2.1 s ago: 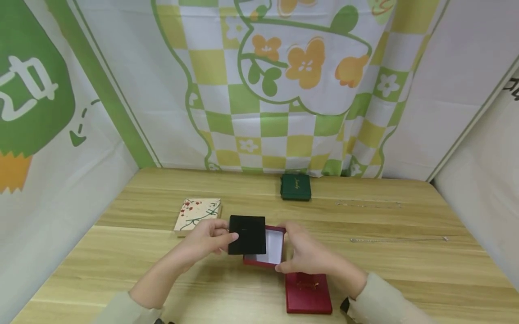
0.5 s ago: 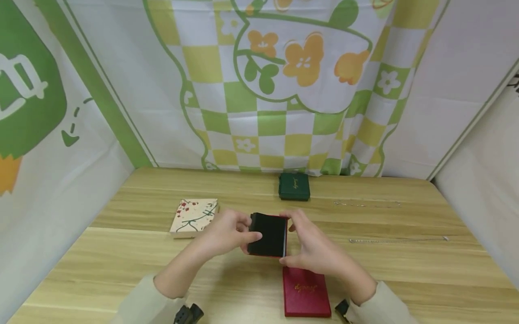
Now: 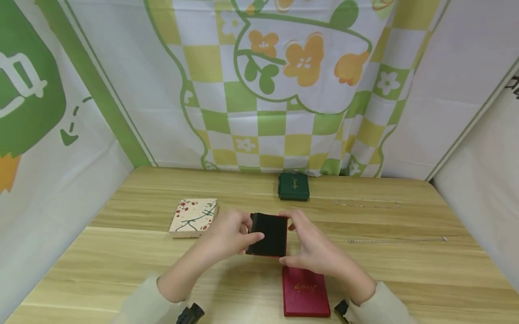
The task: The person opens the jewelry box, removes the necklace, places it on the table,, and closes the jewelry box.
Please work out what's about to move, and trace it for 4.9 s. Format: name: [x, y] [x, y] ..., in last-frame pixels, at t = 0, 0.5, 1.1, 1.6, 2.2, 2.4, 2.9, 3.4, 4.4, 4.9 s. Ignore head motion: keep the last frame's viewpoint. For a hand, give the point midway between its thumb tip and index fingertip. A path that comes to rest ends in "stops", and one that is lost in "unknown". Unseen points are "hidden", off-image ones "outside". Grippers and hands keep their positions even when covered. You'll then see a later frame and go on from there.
black foam insert: [267, 235] [270, 229] [268, 231] [266, 233] [264, 233] [266, 232] [271, 227] [273, 229] [269, 226] [268, 224]
red jewelry box base: [268, 237] [270, 229] [268, 232] [266, 233] [264, 233] [266, 233] [271, 228] [273, 230] [269, 227] [268, 226]
left hand: [251, 234] [251, 232] [252, 237] [254, 218] [252, 220] [253, 215] [247, 221] [254, 227] [248, 224] [246, 223]
right hand: [272, 234] [274, 229] [273, 231] [271, 231] [270, 232] [271, 231] [276, 226] [281, 225] [289, 292] [295, 281]

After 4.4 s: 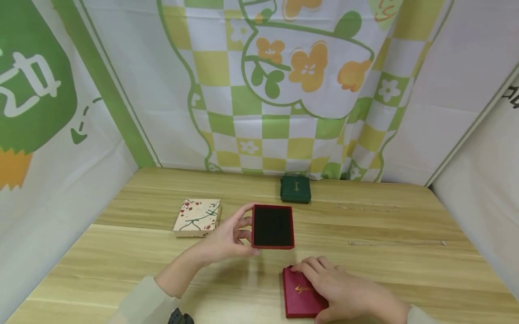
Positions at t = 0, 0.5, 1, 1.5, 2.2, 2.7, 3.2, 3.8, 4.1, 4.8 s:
red jewelry box lid: [306, 292] [310, 284] [322, 235] [304, 223] [284, 225] [282, 228] [282, 227] [282, 226] [280, 226] [279, 217]
right hand: [292, 291] [297, 281] [311, 236] [295, 224] [275, 228] [272, 230] [271, 229] [271, 228] [271, 225] [284, 208]

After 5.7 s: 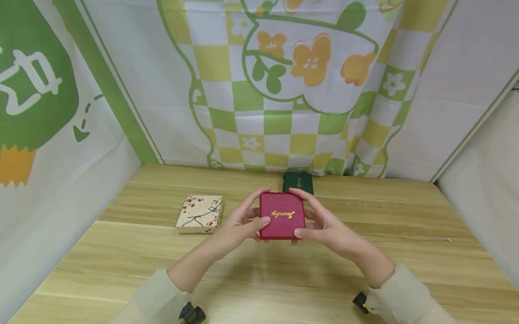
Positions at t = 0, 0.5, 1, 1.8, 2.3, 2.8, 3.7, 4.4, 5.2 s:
red jewelry box lid: [282, 215] [289, 209] [298, 206] [301, 211] [301, 217] stops
left hand: [262, 201] [266, 208] [276, 206] [285, 216] [285, 223] [265, 211] [197, 198] [186, 200] [193, 209]
right hand: [285, 207] [293, 210] [300, 207] [303, 212] [302, 218] [304, 210] [240, 200] [215, 210] [220, 210]

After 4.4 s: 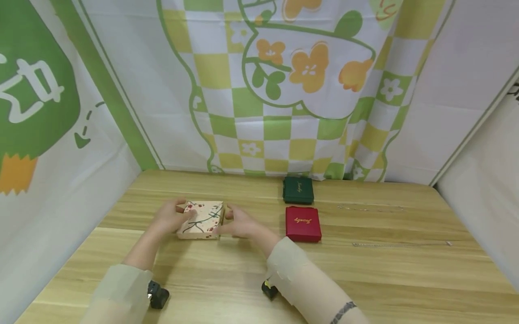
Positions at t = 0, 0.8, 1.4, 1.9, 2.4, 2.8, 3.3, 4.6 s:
cream floral box lid: [200, 220] [207, 220] [231, 209] [259, 209] [285, 214] [290, 218] [294, 222] [299, 221]
left hand: [187, 205] [194, 214] [209, 208] [236, 206] [259, 210] [265, 215] [269, 220] [271, 219]
right hand: [215, 215] [220, 215] [243, 204] [273, 206] [296, 211] [301, 216] [299, 223] [305, 222]

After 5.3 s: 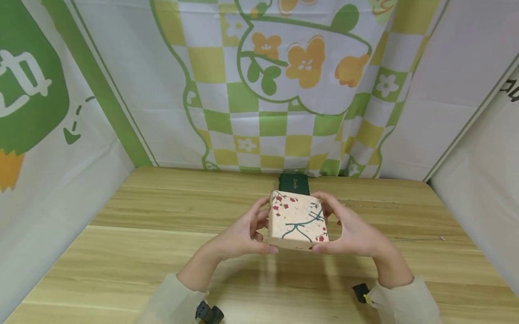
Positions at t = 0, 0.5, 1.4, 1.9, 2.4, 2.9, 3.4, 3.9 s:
cream floral box lid: [298, 220] [296, 220] [303, 215] [313, 207] [323, 206] [339, 213] [330, 238] [311, 269]
cream jewelry box base: hidden hidden [282, 224] [285, 219] [283, 213] [268, 212] [254, 205] [243, 198]
black insert with silver necklace: hidden hidden hidden [274, 214] [278, 210] [268, 211] [253, 204] [243, 198]
left hand: [270, 219] [268, 219] [266, 219] [264, 215] [258, 211] [243, 211] [227, 206] [219, 201]
right hand: [303, 220] [302, 222] [308, 216] [319, 210] [330, 208] [344, 215] [335, 236] [314, 261]

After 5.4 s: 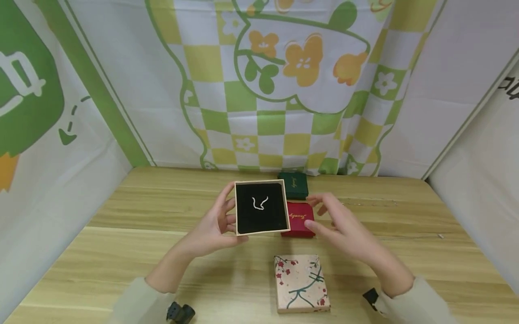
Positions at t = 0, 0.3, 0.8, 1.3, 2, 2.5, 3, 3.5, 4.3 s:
cream jewelry box base: [262, 208] [268, 208] [275, 215] [278, 221] [278, 221] [277, 223] [278, 221] [273, 225] [257, 236]
black insert with silver necklace: [261, 207] [268, 208] [274, 215] [278, 221] [278, 221] [279, 222] [279, 220] [274, 225] [267, 215]
left hand: [235, 207] [241, 208] [249, 213] [252, 219] [251, 217] [251, 219] [251, 218] [249, 221] [235, 226]
right hand: [298, 210] [283, 202] [279, 207] [282, 217] [284, 206] [287, 207] [287, 203] [282, 208] [279, 200]

